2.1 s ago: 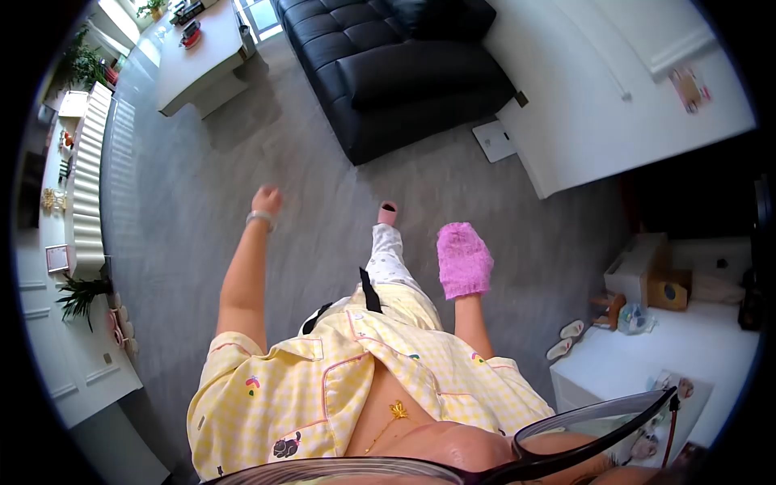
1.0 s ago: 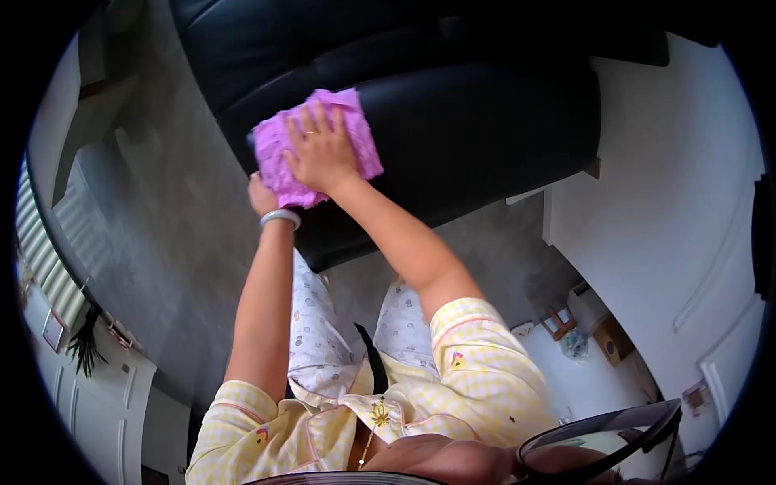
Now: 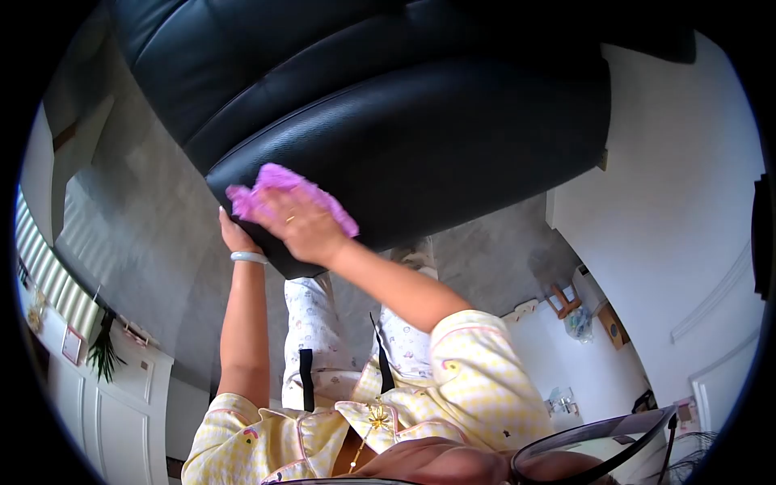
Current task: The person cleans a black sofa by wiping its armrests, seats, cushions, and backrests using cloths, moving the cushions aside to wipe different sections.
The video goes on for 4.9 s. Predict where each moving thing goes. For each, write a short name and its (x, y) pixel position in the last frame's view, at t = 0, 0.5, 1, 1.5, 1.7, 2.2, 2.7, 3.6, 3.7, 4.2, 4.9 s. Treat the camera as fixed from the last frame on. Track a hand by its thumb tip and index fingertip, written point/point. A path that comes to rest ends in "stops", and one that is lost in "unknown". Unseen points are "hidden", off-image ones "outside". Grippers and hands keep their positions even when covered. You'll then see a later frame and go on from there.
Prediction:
pink cleaning cloth: (289, 194) (463, 139) (562, 132) (592, 72) (572, 45) (608, 133) (577, 17) (589, 95) (588, 118) (473, 197) (388, 241)
pink cleaning cloth: hidden (371, 165) (360, 201) (387, 145) (490, 89) (480, 70) (457, 60) (458, 64) (462, 64) (489, 84) (187, 248)
left hand: (220, 205)/(235, 192) (233, 197)/(224, 190) (393, 208)/(384, 182) (417, 153)/(393, 116) (514, 114)/(514, 73) (504, 97)/(505, 53) (487, 96)/(479, 55) (488, 95)/(479, 54) (491, 96)/(480, 54) (496, 95)/(515, 80) (198, 205)/(205, 189)
right hand: (285, 220)/(264, 200) (435, 141)/(456, 104) (565, 137)/(588, 135) (607, 76)/(613, 80) (603, 33)/(593, 39) (613, 131)/(601, 130) (566, 16)/(571, 4) (575, 87)/(580, 71) (575, 121)/(586, 106) (434, 194)/(456, 180) (350, 224)/(370, 204)

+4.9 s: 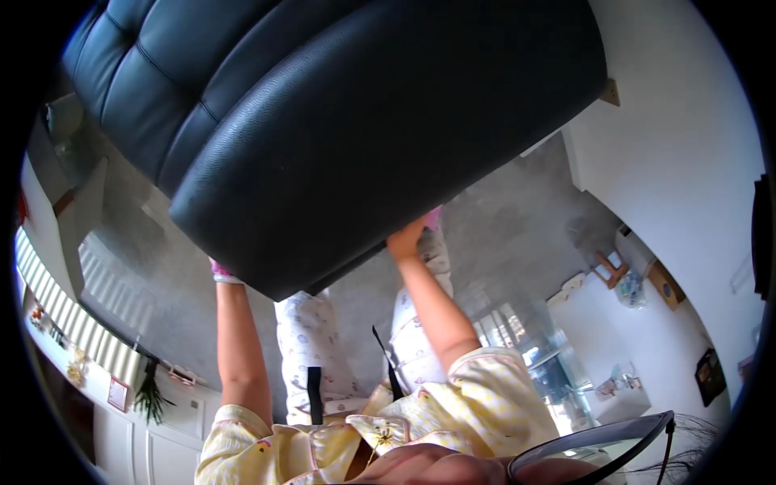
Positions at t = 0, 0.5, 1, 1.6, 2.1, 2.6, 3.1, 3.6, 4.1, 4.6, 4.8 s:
pink cleaning cloth: (432, 218) hidden hidden (517, 135) (505, 53) (316, 316) (345, 249) (264, 261) (383, 130) (556, 21) (544, 24)
pink cleaning cloth: (219, 267) (244, 264) (284, 286) (243, 266) (277, 308) (238, 323) (270, 293) (275, 354) hidden hidden hidden
left hand: (225, 221)/(230, 205) (251, 199)/(252, 186) (272, 225)/(269, 212) (218, 258)/(236, 241) (253, 300)/(266, 284) (231, 337)/(228, 309) (253, 302)/(255, 291) (223, 342)/(233, 341) (170, 127)/(156, 107) (249, 162)/(238, 145) (253, 168)/(245, 155)
right hand: (388, 208)/(405, 184) (439, 158)/(445, 146) (376, 240)/(381, 224) (526, 143)/(523, 120) (454, 59)/(464, 20) (290, 296)/(275, 271) (339, 243)/(340, 233) (314, 275)/(272, 259) (494, 108)/(460, 86) (579, 15)/(574, 17) (556, 8)/(567, 7)

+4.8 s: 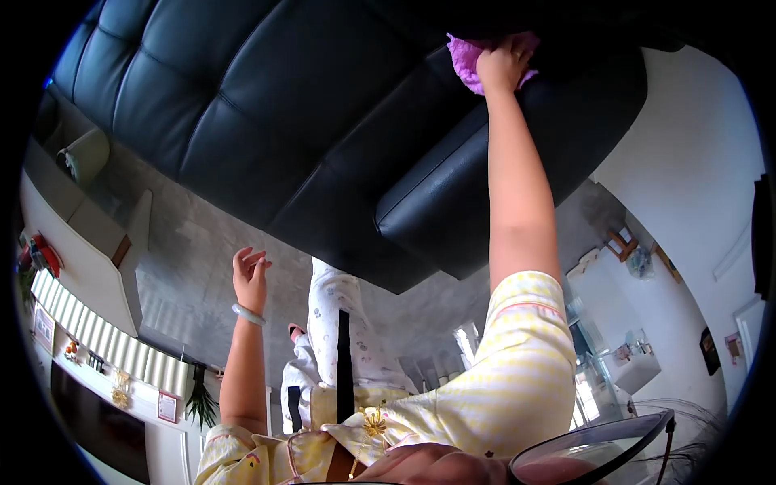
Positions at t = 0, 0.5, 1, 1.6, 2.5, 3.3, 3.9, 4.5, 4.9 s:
pink cleaning cloth: (485, 61) (389, 106) (373, 84) (362, 149) (401, 248) (378, 228) (235, 162) (185, 121) outside
left hand: (261, 256)/(253, 246) (276, 259)/(272, 251) (272, 275)/(271, 268) (280, 242)/(279, 233) (236, 265)/(238, 257) (257, 266)/(258, 261) (227, 271)/(228, 268) (139, 169)/(139, 167) (139, 96)/(140, 121)
right hand: (496, 41)/(512, 32) (362, 108)/(384, 81) (343, 89)/(367, 64) (352, 128)/(370, 110) (411, 232)/(427, 228) (391, 225)/(408, 224) (233, 158)/(236, 153) (177, 132)/(178, 126) outside

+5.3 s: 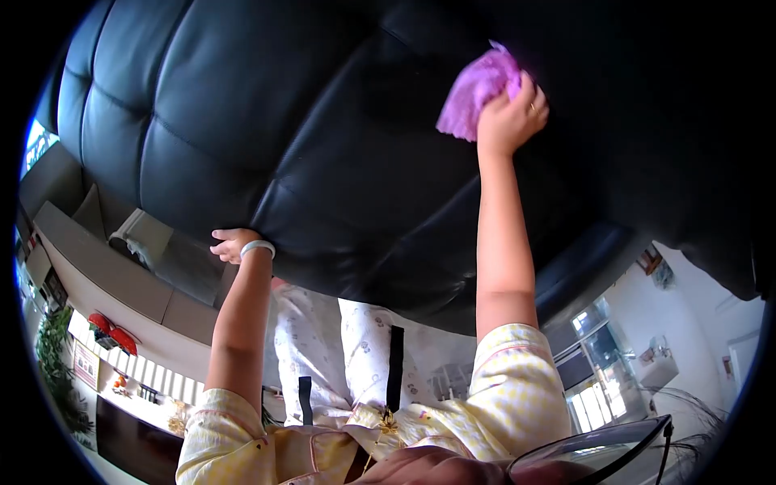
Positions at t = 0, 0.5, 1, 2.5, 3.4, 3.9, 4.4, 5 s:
pink cleaning cloth: (479, 92) (445, 29) outside (419, 64) (526, 174) (322, 194) (229, 260) outside
left hand: (218, 222)/(219, 240) (230, 221)/(230, 238) (229, 224)/(224, 241) (226, 298)/(220, 290) (231, 304)/(219, 294) (215, 306)/(204, 296) (159, 290)/(153, 282) (122, 85)/(107, 76)
right hand: (507, 80)/(519, 71) outside outside (391, 78)/(398, 55) (503, 181)/(527, 167) (312, 220)/(306, 202) (232, 241)/(231, 226) outside

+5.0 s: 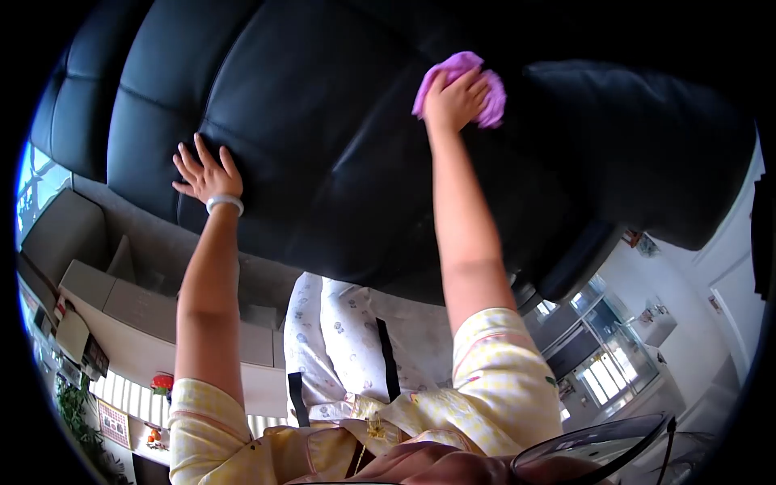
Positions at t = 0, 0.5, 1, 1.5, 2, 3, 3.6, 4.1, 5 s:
pink cleaning cloth: (461, 87) (409, 1) outside (170, 32) (164, 295) (176, 68) (272, 7) (143, 219) (193, 217)
left hand: (223, 143)/(196, 130) (237, 156)/(210, 141) (253, 162)/(226, 147) (243, 161)/(219, 145) (192, 344)/(176, 344) (214, 313)/(198, 307) (214, 316)/(195, 309) (207, 325)/(189, 319) (217, 316)/(206, 306)
right hand: (443, 67)/(482, 64) outside outside (160, 57)/(149, 50) (149, 261)/(146, 241) (193, 38)/(188, 23) (280, 38)/(273, 12) (147, 212)/(142, 213) (216, 214)/(207, 206)

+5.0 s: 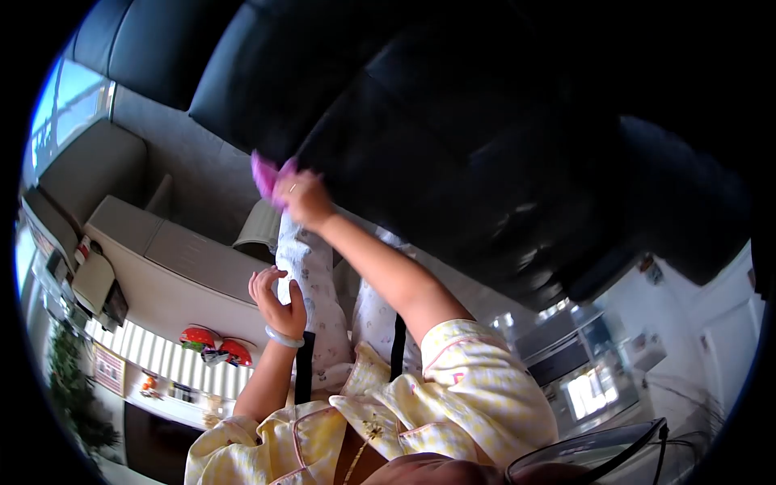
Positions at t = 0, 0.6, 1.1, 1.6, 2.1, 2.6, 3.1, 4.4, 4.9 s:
pink cleaning cloth: (272, 177) (346, 110) (442, 324) (559, 185) (529, 86) (491, 140) (493, 173) (387, 224) hidden
left hand: (291, 281)/(282, 271) (335, 48)/(314, 23) (456, 91)/(459, 59) (449, 78)/(454, 48) (436, 73)/(440, 42) (434, 72)/(438, 43) (432, 71)/(439, 44) (195, 273)/(181, 253) unknown
right hand: (299, 179)/(289, 168) (336, 138)/(347, 108) (453, 301)/(454, 299) (549, 180)/(568, 189) (530, 95)/(538, 81) (467, 166)/(477, 150) (483, 191)/(491, 177) (373, 216)/(394, 205) unknown

